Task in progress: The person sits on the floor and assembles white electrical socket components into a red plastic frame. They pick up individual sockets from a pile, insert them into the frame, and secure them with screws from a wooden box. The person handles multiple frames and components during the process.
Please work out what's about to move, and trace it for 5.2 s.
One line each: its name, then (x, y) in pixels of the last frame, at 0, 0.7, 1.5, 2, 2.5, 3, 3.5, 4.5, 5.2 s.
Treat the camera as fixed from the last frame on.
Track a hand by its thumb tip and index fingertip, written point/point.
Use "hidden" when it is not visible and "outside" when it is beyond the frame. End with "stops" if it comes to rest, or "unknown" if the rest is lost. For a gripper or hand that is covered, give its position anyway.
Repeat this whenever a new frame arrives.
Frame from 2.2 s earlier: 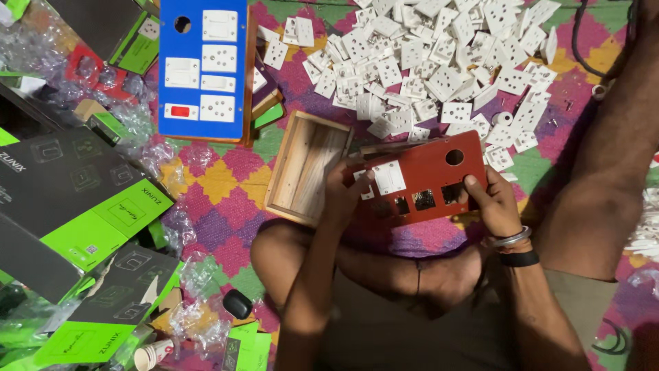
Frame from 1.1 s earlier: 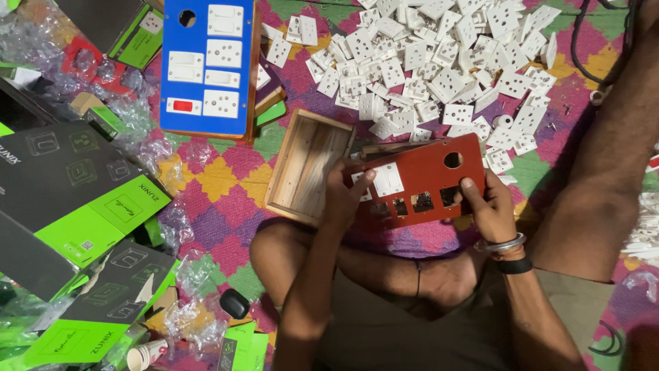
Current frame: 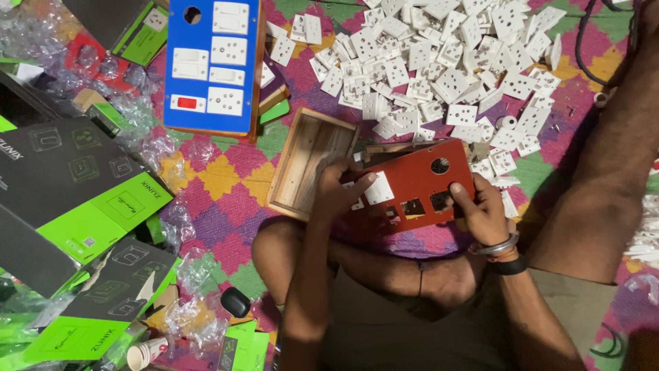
red plastic switchboard frame: (406, 191) (407, 188) (430, 173) (441, 179) (464, 176) (409, 174) (364, 95) (358, 111) (347, 122)
left hand: (373, 177)/(358, 175) (362, 166)/(358, 165) (391, 198)/(394, 177) (403, 205)/(402, 185) (433, 205)/(442, 169) (451, 171)/(463, 139) (475, 163)/(463, 148) (343, 163)/(363, 148) (336, 170)/(358, 150)
right hand: (454, 186)/(449, 185) (458, 181)/(453, 185) (488, 164)/(480, 164) (496, 161)/(485, 159) (522, 118)/(502, 97) outside outside (427, 188)/(428, 180) (388, 203)/(386, 198)

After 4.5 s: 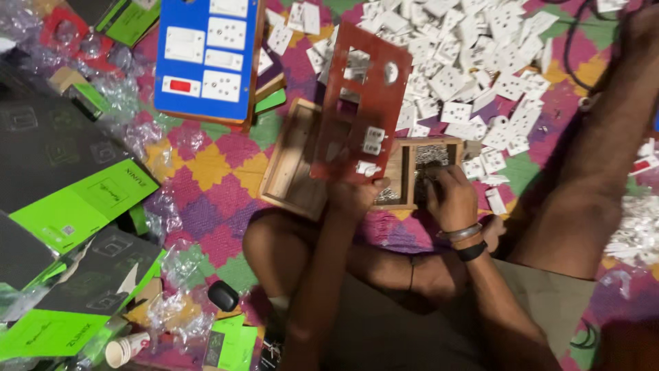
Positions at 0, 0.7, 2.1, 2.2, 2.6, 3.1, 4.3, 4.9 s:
red plastic switchboard frame: (361, 105) (352, 113) (351, 112) (349, 112) (347, 114) (335, 109) (353, 106) (343, 107)
left hand: (343, 156)/(364, 142) (338, 160)/(360, 142) (328, 162)/(359, 149) (330, 160)/(358, 149) (325, 162)/(355, 147) (326, 161)/(345, 147) (336, 159)/(365, 150) (324, 160)/(350, 145)
right hand: (424, 184)/(425, 177) (385, 197)/(383, 193) (388, 156)/(386, 150) (394, 160)/(388, 150) (400, 164)/(388, 149) (386, 187)/(387, 180) (383, 152)/(379, 152) (386, 169)/(380, 158)

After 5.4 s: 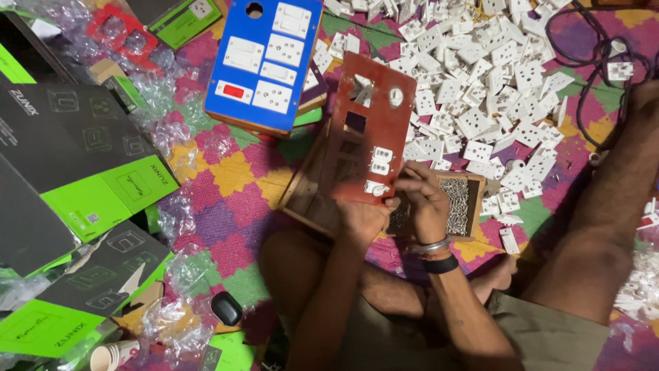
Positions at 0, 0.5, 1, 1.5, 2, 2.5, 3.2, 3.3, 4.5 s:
red plastic switchboard frame: (370, 130) (370, 130) (368, 129) (368, 128) (379, 130) (394, 134) (405, 136) (405, 136) (413, 140)
left hand: (339, 178)/(371, 164) (347, 173)/(376, 164) (342, 174)/(370, 162) (350, 178)/(369, 167) (358, 175)/(377, 171) (374, 178)/(389, 175) (385, 180)/(394, 169) (386, 180)/(394, 168) (389, 182)/(399, 175)
right hand: (407, 188)/(400, 175) (406, 193)/(399, 174) (410, 198)/(402, 189) (397, 220)/(397, 213) (406, 213)/(405, 204) (411, 169)/(414, 161) (414, 168)/(412, 161) (415, 168)/(412, 162) (417, 165)/(421, 163)

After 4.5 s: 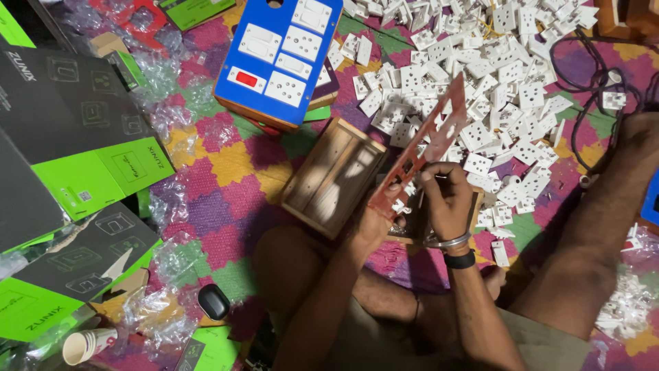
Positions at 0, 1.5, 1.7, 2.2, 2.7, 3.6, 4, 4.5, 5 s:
right hand: (425, 174)/(429, 172) (428, 171)/(433, 174) (432, 172)/(433, 177) (425, 182)/(430, 179) (429, 182)/(435, 176) (433, 183)/(449, 180) (432, 182)/(447, 177) (425, 182)/(436, 180) (423, 182)/(437, 177)

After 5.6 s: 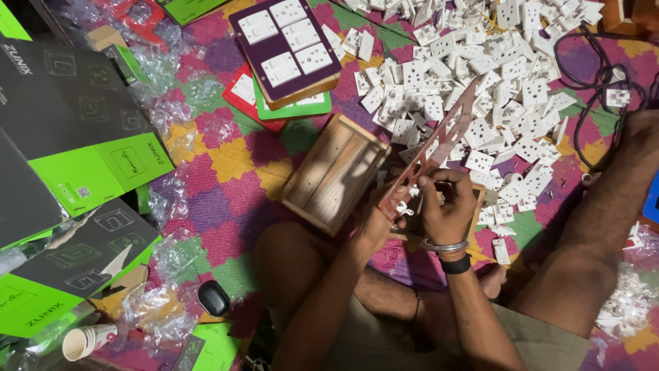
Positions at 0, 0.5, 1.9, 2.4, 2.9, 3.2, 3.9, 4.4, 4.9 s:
red plastic switchboard frame: (428, 153) (433, 152) (397, 138) (401, 141) (410, 140) (416, 141) (420, 147) stops
left hand: (399, 189)/(410, 183) (396, 191)/(405, 187) (376, 176)/(387, 168) (376, 176)/(387, 167) (384, 178)/(392, 174) (389, 178)/(397, 172) (388, 183)/(397, 180) (395, 186)/(401, 184) (391, 185)/(401, 178)
right hand: (424, 178)/(438, 176) (421, 180)/(437, 177) (400, 220)/(395, 207) (413, 202)/(412, 190) (417, 172)/(418, 166) (418, 172)/(416, 166) (415, 174)/(422, 171) (426, 168)/(430, 169) (418, 174)/(424, 175)

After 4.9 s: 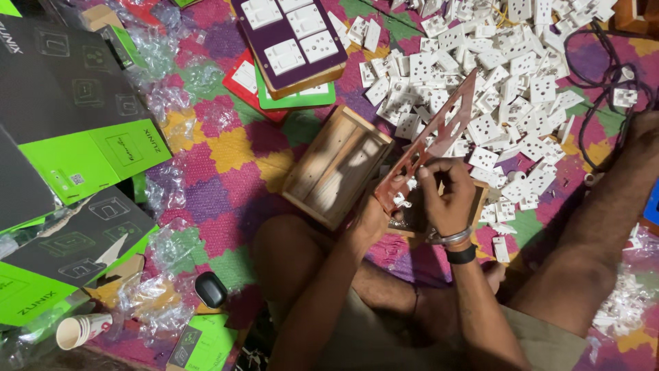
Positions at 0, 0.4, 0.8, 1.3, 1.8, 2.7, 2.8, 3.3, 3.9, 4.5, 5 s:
red plastic switchboard frame: (427, 145) (419, 152) (419, 149) (427, 152) (429, 153) (405, 130) (405, 127) (408, 135) (419, 145) (426, 144) (434, 150)
left hand: (397, 181)/(406, 174) (392, 181)/(403, 170) (395, 182)/(400, 171) (401, 188)/(408, 181) (403, 186)/(408, 184) (382, 171)/(387, 165) (381, 171)/(387, 165) (382, 173)/(392, 165) (390, 180)/(396, 176) (393, 181)/(401, 175) (398, 185)/(402, 178)
right hand: (425, 171)/(431, 173) (419, 176)/(427, 173) (419, 174)/(425, 172) (426, 172)/(429, 176) (424, 179)/(430, 177) (417, 207)/(417, 200) (405, 215)/(404, 205) (392, 211)/(395, 209) (420, 173)/(419, 168) (420, 173)/(421, 168) (430, 164)/(432, 167)

